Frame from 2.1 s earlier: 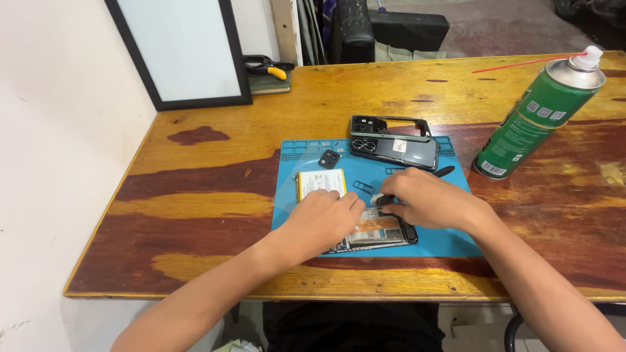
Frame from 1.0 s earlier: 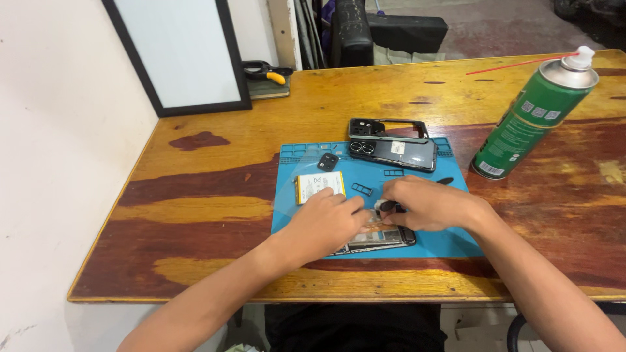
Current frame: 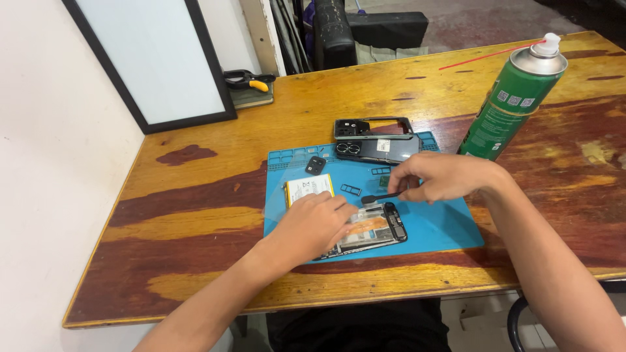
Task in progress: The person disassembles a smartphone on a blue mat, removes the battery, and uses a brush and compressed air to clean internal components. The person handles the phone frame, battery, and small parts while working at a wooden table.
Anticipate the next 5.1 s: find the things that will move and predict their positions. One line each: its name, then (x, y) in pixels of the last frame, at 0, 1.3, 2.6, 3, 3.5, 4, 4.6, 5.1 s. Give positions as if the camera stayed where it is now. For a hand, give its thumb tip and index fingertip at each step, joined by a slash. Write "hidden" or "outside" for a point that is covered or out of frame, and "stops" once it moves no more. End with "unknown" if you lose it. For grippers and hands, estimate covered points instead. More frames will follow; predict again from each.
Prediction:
black cleaning brush: (399, 194) (380, 204) (383, 203) (382, 203) (385, 201) (380, 206) (372, 209) (375, 207)
left hand: (352, 230)/(353, 213) (339, 230)/(336, 228) (339, 233)/(346, 227) (337, 234)/(343, 231) (335, 234)/(338, 227) (338, 235)/(340, 228) stops
right hand: (400, 199)/(394, 196) (380, 208)/(403, 203) (385, 208)/(408, 200) (384, 211)/(403, 201) (388, 208)/(411, 200) (383, 210)/(407, 202) (372, 220)/(397, 211) (376, 210)/(410, 202)

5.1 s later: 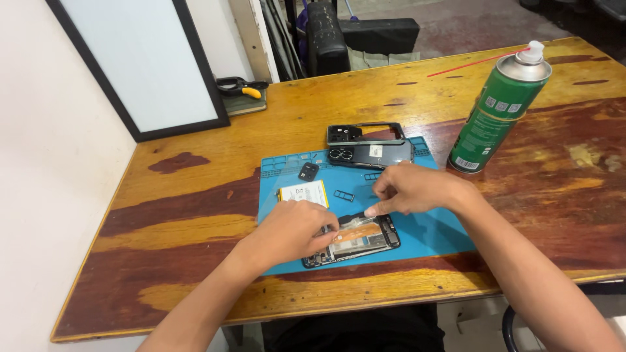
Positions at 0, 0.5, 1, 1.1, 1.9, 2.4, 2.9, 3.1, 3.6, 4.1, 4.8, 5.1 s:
black cleaning brush: (370, 211) (392, 200) (401, 195) (404, 189) (398, 195) (395, 199) (395, 199) (395, 199) (396, 197) (394, 195) (394, 198) (395, 202)
left hand: (335, 236)/(331, 232) (355, 233)/(351, 217) (351, 229)/(356, 219) (362, 234)/(364, 213) (357, 224)/(353, 218) (353, 224)/(355, 218) (350, 228)/(357, 217) (355, 228)/(357, 215) (346, 225)/(361, 208) (341, 227)/(359, 214) (347, 223)/(362, 217) (350, 223)/(365, 221)
right hand: (370, 214)/(404, 205) (385, 200)/(427, 193) (394, 194)/(434, 188) (396, 189)/(434, 186) (393, 195)/(431, 190) (390, 199)/(427, 189) (390, 198)/(428, 190) (390, 198)/(427, 192) (389, 196)/(427, 189) (389, 194)/(423, 193) (389, 199)/(426, 189) (392, 201)/(427, 190)

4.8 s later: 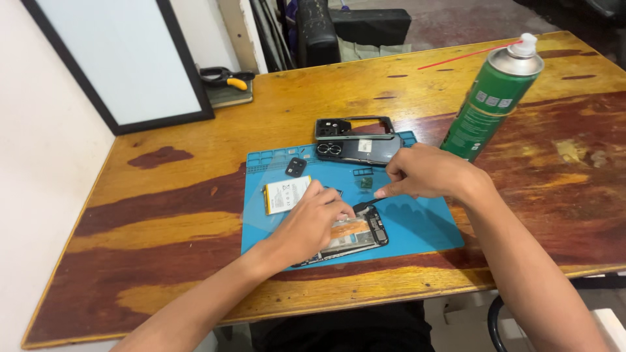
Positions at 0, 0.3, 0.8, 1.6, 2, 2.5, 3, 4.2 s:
black cleaning brush: (383, 198) (385, 201) (386, 201) (376, 205) (382, 196) (360, 195) (361, 194) (363, 201)
left hand: (336, 223)/(352, 217) (339, 223)/(354, 220) (335, 225)/(351, 222) (328, 240)/(321, 225) (322, 226)/(317, 228) (319, 227)/(314, 223) (323, 225)/(321, 216) (324, 232)/(323, 222)
right hand: (379, 198)/(416, 188) (382, 200)/(417, 189) (385, 201)/(419, 191) (374, 204)/(410, 196) (381, 204)/(411, 195) (362, 224)/(364, 208) (358, 219)/(367, 208) (358, 220)/(367, 210)

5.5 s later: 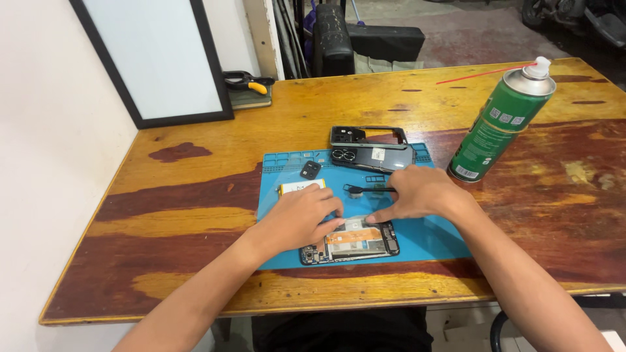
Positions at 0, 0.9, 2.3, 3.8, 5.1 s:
black cleaning brush: (387, 190) (377, 198) (388, 200) (392, 220) (389, 224)
left hand: (342, 224)/(336, 215) (341, 223)/(335, 216) (331, 223)/(321, 220) (345, 259)/(337, 240) (340, 262)/(333, 250)
right hand: (370, 226)/(405, 208) (359, 219)/(393, 212) (377, 202)/(413, 215) (389, 228)/(423, 224) (386, 232)/(416, 228)

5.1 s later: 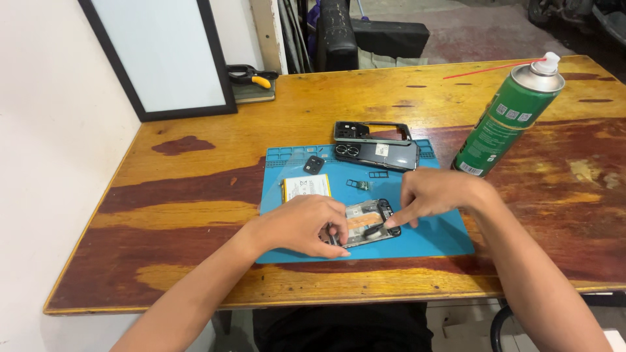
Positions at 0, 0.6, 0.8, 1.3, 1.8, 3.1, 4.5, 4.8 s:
black cleaning brush: (393, 221) (372, 227) (377, 224) (381, 217) (379, 218) (407, 211) (367, 204) (371, 201)
left hand: (345, 257)/(337, 245) (346, 269)/(337, 231) (346, 269)/(337, 233) (343, 265)/(337, 225) (344, 266)/(336, 230) (346, 251)/(351, 236) (335, 205)/(338, 206) (331, 203)/(337, 205)
right hand: (390, 229)/(421, 225) (369, 235)/(397, 234) (375, 232)/(405, 231) (379, 226)/(405, 221) (377, 226)/(401, 223) (403, 220)/(437, 207) (362, 207)/(392, 204) (366, 204)/(400, 201)

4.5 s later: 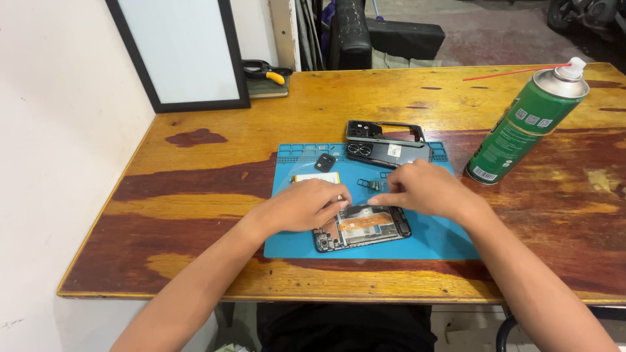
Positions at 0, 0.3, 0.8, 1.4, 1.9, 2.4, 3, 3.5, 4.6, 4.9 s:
black cleaning brush: (377, 202) (381, 200) (372, 203) (382, 203) (376, 206) (375, 205) (394, 204) (393, 200) (369, 217) (385, 202)
left hand: (345, 203)/(347, 203) (341, 200)/(346, 202) (341, 200)/(346, 201) (345, 216)/(345, 205) (345, 222)/(344, 208) (329, 167)/(328, 153) (331, 185)/(330, 167) (331, 188)/(331, 174) (298, 164)/(295, 147) (314, 188)/(297, 164)
right hand: (371, 206)/(402, 203) (376, 202)/(410, 201) (368, 204)/(402, 205) (380, 205)/(416, 205) (376, 208)/(409, 208) (371, 209)/(405, 207) (389, 206)/(424, 203) (388, 203)/(422, 200) (367, 220)/(402, 214) (380, 204)/(414, 203)

